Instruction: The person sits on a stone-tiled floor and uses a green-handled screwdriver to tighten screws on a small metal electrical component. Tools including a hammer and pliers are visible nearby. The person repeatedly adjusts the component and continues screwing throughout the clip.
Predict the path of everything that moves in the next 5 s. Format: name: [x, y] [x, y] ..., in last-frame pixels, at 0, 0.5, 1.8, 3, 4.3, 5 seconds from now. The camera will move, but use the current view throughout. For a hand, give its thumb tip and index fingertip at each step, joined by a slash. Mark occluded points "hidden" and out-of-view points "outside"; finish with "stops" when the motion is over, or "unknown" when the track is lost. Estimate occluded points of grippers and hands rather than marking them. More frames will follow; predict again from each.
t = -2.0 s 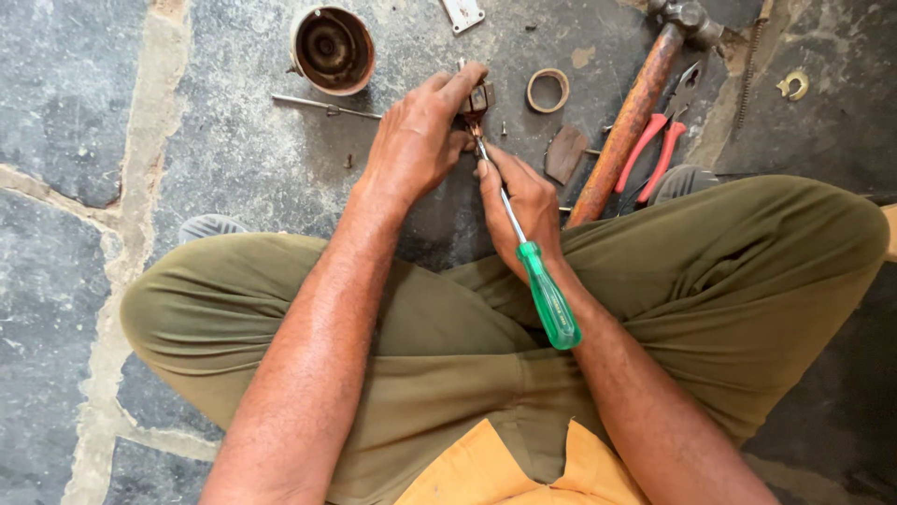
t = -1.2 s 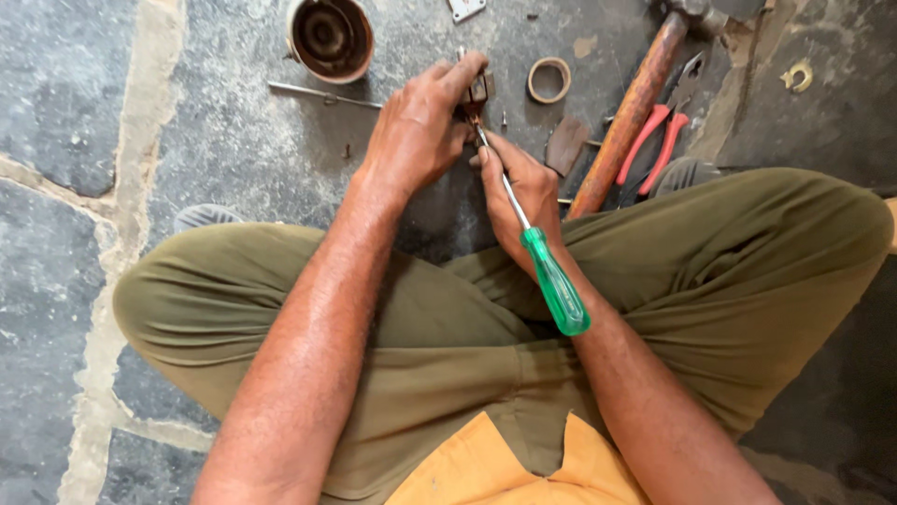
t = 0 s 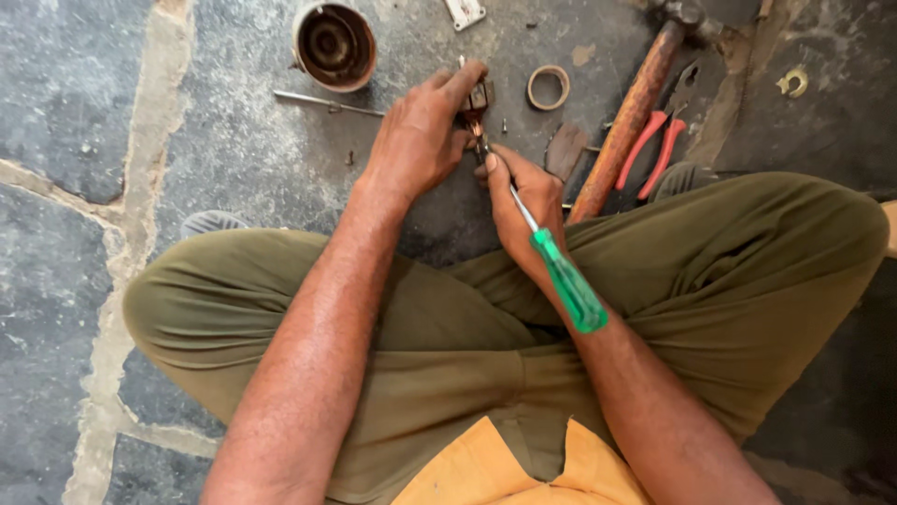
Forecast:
left hand: [462, 134]/[478, 63] [475, 138]/[490, 67] [486, 136]/[502, 73] [479, 136]/[496, 74] stops

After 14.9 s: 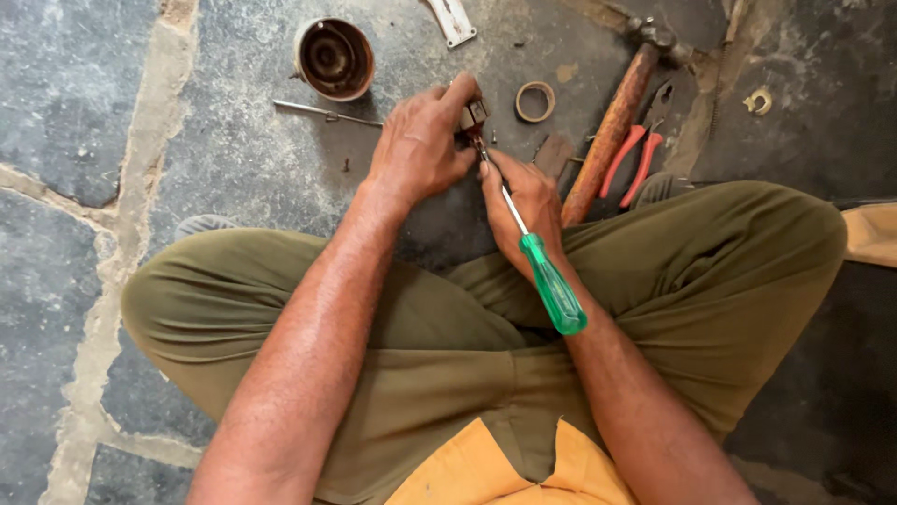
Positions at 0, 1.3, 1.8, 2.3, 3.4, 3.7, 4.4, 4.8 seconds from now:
left hand: [472, 143]/[468, 99] [473, 143]/[467, 99] [474, 143]/[471, 97] [473, 146]/[475, 97] [478, 149]/[488, 90] stops

